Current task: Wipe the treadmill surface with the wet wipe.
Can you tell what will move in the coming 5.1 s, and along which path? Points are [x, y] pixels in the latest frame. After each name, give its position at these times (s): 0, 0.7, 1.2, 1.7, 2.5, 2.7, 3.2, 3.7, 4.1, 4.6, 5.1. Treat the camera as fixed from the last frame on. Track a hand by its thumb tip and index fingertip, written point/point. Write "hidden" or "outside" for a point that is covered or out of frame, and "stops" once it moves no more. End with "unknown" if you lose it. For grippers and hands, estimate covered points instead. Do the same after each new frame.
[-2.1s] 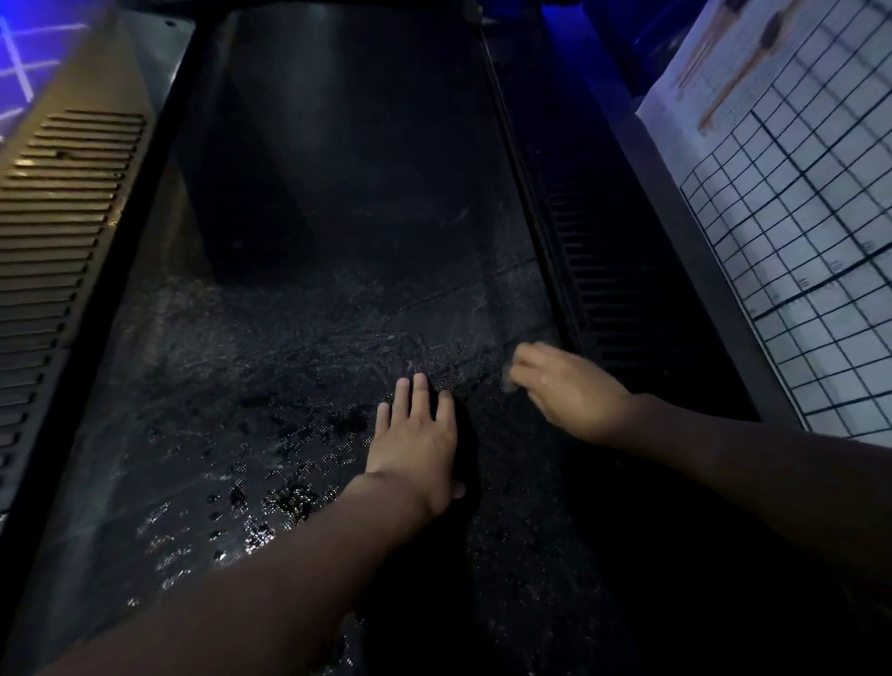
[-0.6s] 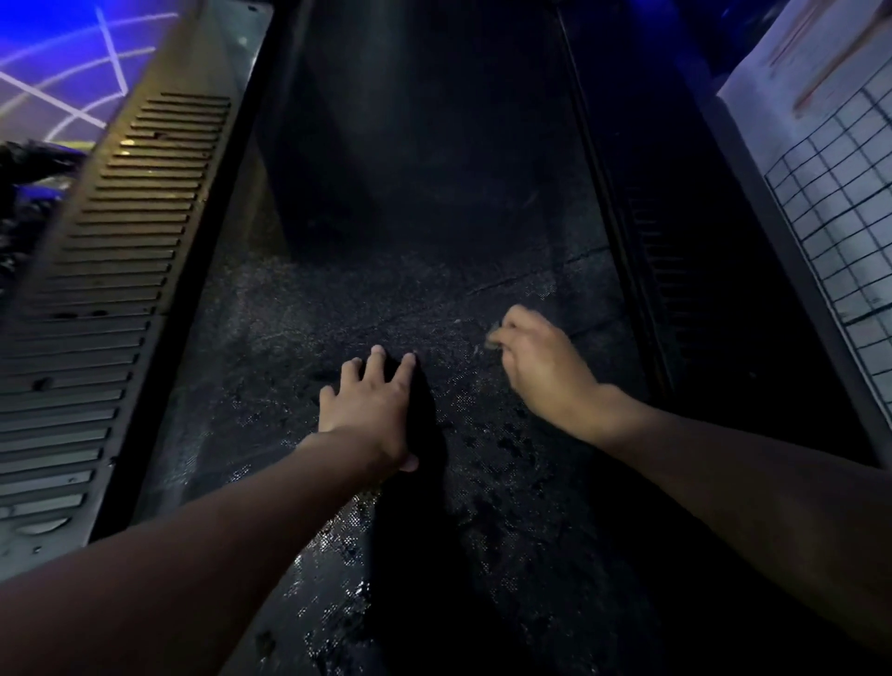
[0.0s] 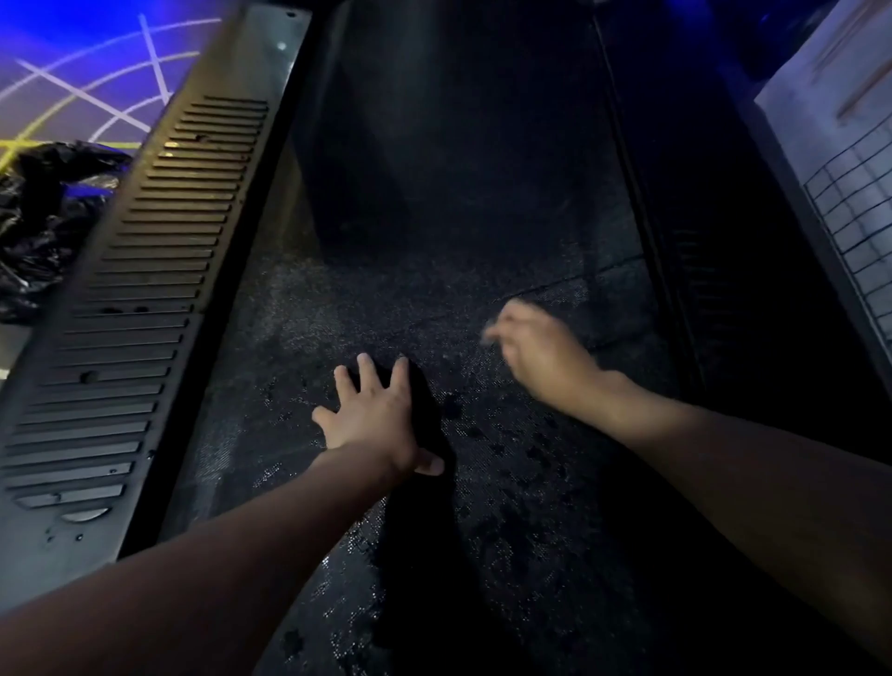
small crumpled grey wet wipe: [489, 334] [449, 327] [372, 387] [379, 333] [281, 346] [253, 344] [229, 346] [212, 372] [202, 393] [210, 407] [224, 391]
left hand: [440, 469]/[404, 352] [402, 469]/[337, 361] [364, 448]/[318, 375] [367, 449]/[302, 388] [312, 518]/[252, 407] [312, 520]/[256, 405] [309, 529]/[255, 409] [314, 593]/[270, 445] [318, 579]/[297, 458] [315, 589]/[283, 452] [319, 584]/[277, 459]
right hand: [508, 341]/[488, 342] [466, 333]/[448, 331] [397, 401]/[374, 398] [400, 339]/[381, 336] [292, 355]/[286, 357] [268, 357]/[259, 358] [248, 350]/[229, 347] [233, 374]/[218, 375] [225, 428]/[199, 382] [213, 412]/[221, 408] [244, 399]/[227, 400]

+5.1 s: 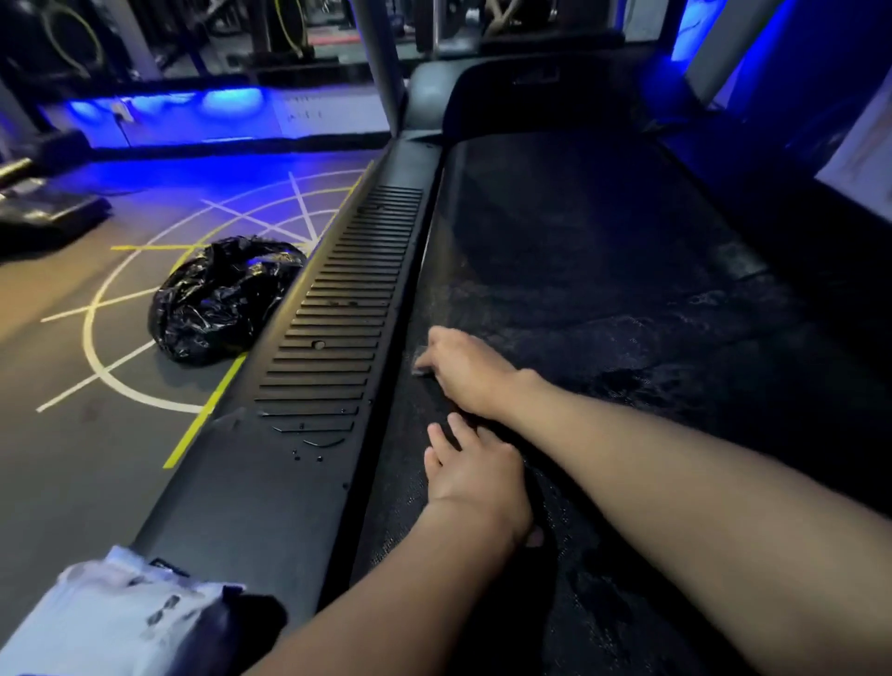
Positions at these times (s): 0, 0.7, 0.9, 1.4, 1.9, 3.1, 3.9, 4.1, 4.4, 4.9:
small crumpled grey wet wipe: [421, 364] [497, 358] [487, 395] [529, 369] [542, 370] [626, 403] [699, 392] [705, 406] [730, 409] [817, 385]
left hand: [529, 540]/[472, 421] [527, 532]/[488, 433] [519, 529]/[489, 428] [521, 548]/[501, 440] [627, 538]/[533, 396] [642, 523]/[525, 399] [737, 546]/[647, 402] [728, 541]/[660, 414] [739, 548]/[727, 415] [810, 558]/[728, 404]
right hand: [439, 371]/[420, 375] [514, 366]/[488, 368] [507, 392]/[485, 399] [548, 381]/[523, 383] [564, 382]/[531, 379] [656, 410]/[617, 404] [730, 402]/[696, 397] [732, 422]/[701, 413] [756, 419]/[722, 412] [850, 401]/[808, 389]

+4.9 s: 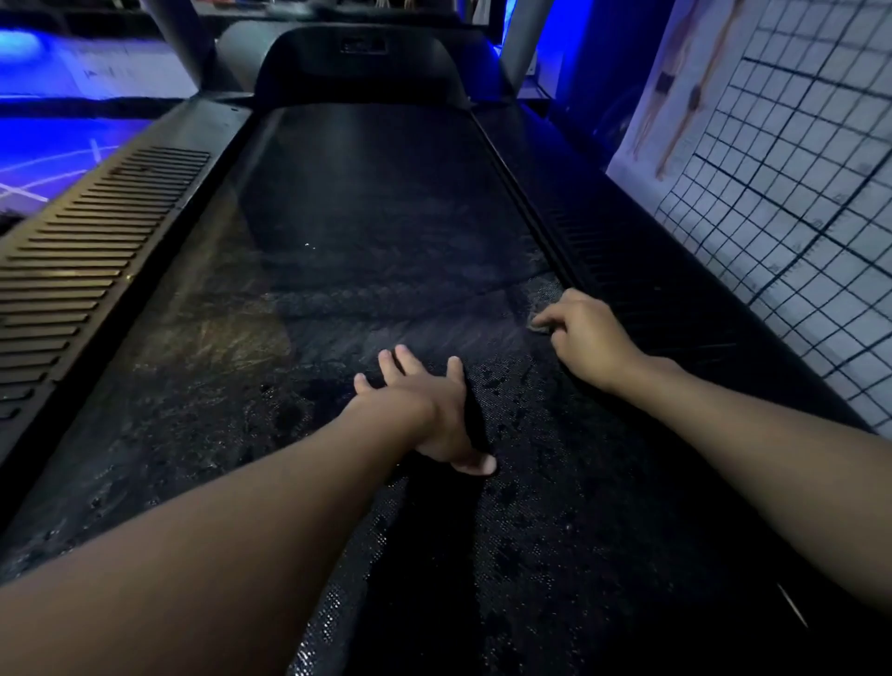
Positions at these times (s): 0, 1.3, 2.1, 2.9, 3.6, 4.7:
small crumpled grey wet wipe: [538, 322] [550, 359] [516, 345] [429, 393] [354, 417] [237, 434]
left hand: [497, 469]/[455, 345] [493, 467]/[454, 348] [485, 459]/[431, 379] [357, 481]/[330, 397] [291, 493]/[236, 414] [180, 548]/[163, 441]
right hand: [559, 333]/[533, 326] [561, 353]/[555, 361] [531, 346]/[516, 354] [442, 402]/[431, 412] [377, 420]/[354, 426] [261, 436]/[246, 451]

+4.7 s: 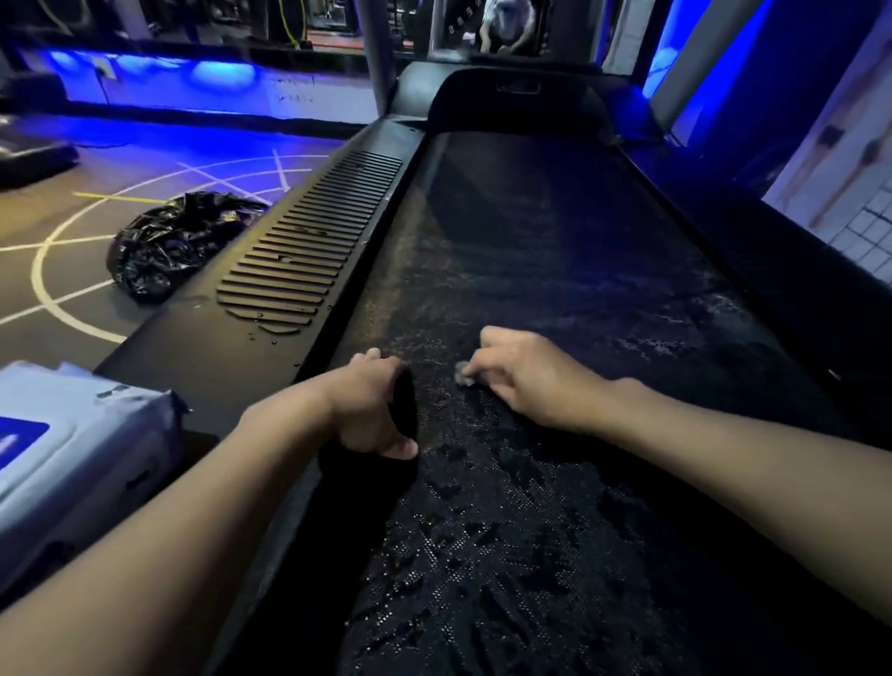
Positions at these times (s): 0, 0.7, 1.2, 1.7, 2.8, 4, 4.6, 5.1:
small crumpled grey wet wipe: [464, 374] [399, 350] [362, 340] [349, 355] [453, 359] [530, 423] [603, 388] [637, 417]
left hand: [421, 453]/[398, 370] [394, 449]/[367, 390] [386, 444]/[358, 401] [391, 438]/[354, 406] [456, 505]/[409, 466] [542, 535]/[501, 461] [609, 576]/[560, 451] [660, 530]/[592, 433]
right hand: [483, 380]/[469, 390] [415, 347]/[394, 358] [371, 350]/[360, 352] [380, 355]/[361, 374] [476, 359]/[457, 366] [555, 440]/[536, 444] [635, 394]/[607, 390] [675, 428]/[640, 424]

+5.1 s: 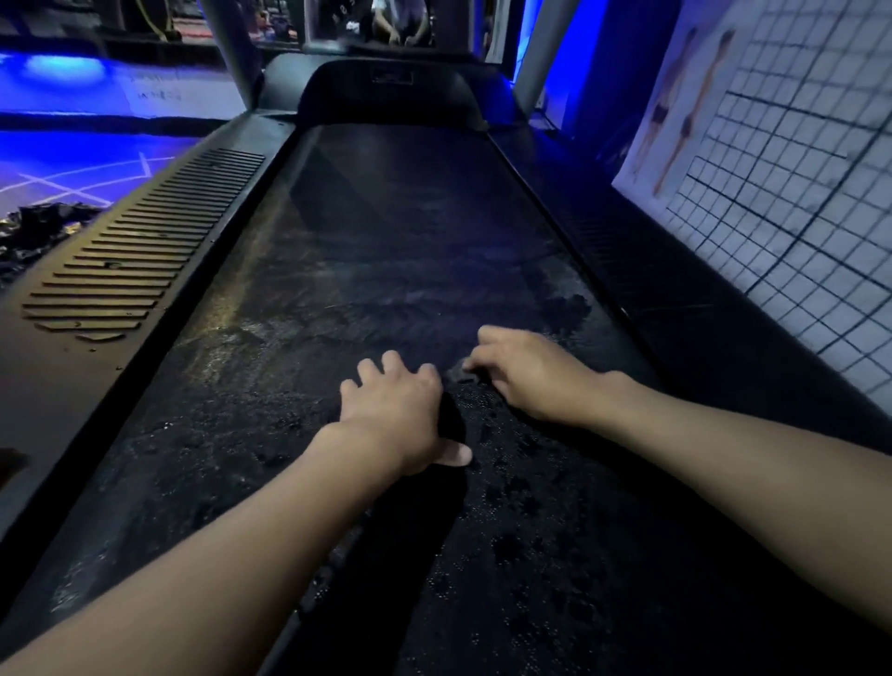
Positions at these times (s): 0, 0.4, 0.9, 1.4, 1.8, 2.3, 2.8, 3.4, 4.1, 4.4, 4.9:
small crumpled grey wet wipe: [463, 369] [490, 365] [526, 374] [581, 350] [603, 366] [609, 416] [577, 405] [534, 396] [479, 405] [446, 409] [370, 463]
left hand: [472, 459]/[423, 389] [521, 472]/[464, 392] [558, 468]/[496, 370] [569, 487]/[517, 388] [582, 493]/[558, 414] [608, 525]/[523, 430] [520, 528]/[477, 432] [457, 523]/[422, 432] [336, 533]/[326, 442] [327, 537]/[296, 443] [270, 544]/[260, 457]
right hand: [493, 373]/[467, 375] [517, 364]/[495, 367] [541, 377]/[520, 383] [599, 352]/[580, 353] [630, 368]/[605, 370] [631, 420]/[618, 425] [595, 414]/[579, 418] [557, 394]/[536, 392] [500, 409]/[476, 404] [472, 402]/[437, 392] [397, 470]/[372, 469]

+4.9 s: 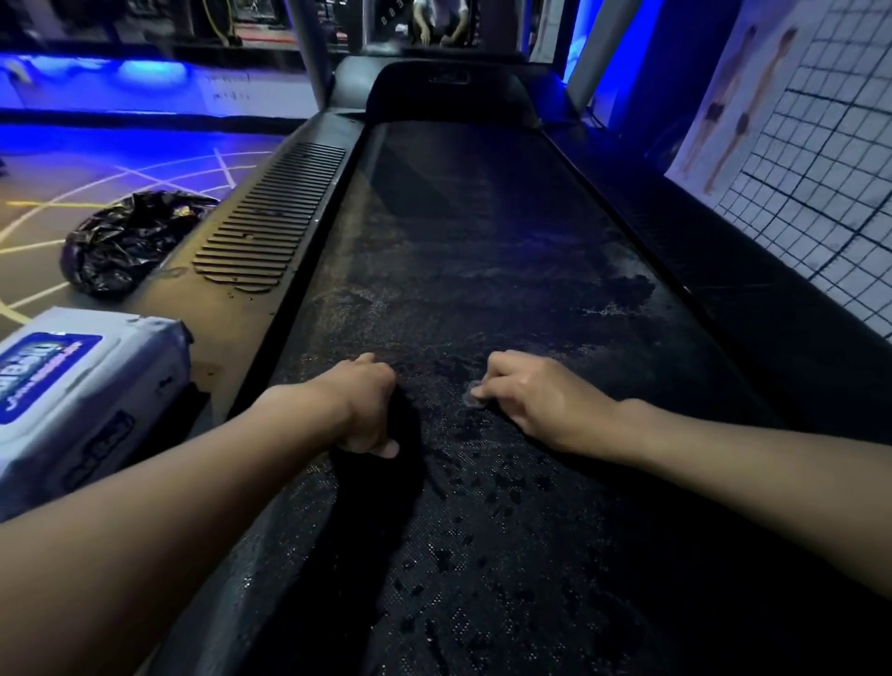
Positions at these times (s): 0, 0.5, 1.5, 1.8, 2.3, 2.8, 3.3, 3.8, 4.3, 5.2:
small crumpled grey wet wipe: [475, 396] [461, 347] [378, 345] [344, 351] [296, 371] [279, 430] [336, 396] [353, 433] [421, 382] [461, 424]
left hand: [399, 452]/[381, 389] [379, 455]/[353, 389] [325, 477]/[313, 414] [314, 467]/[304, 398] [304, 477]/[313, 473] [355, 510]/[325, 515] [357, 510]/[338, 516] [370, 497]/[365, 495] [428, 514]/[391, 499] [511, 517]/[469, 499]
right hand: [498, 403]/[476, 401] [478, 344]/[462, 347] [391, 343]/[372, 349] [361, 347]/[342, 355] [319, 362]/[298, 366] [311, 420]/[285, 430] [357, 389]/[337, 392] [380, 448]/[366, 458] [433, 377]/[416, 383] [483, 433]/[462, 440]

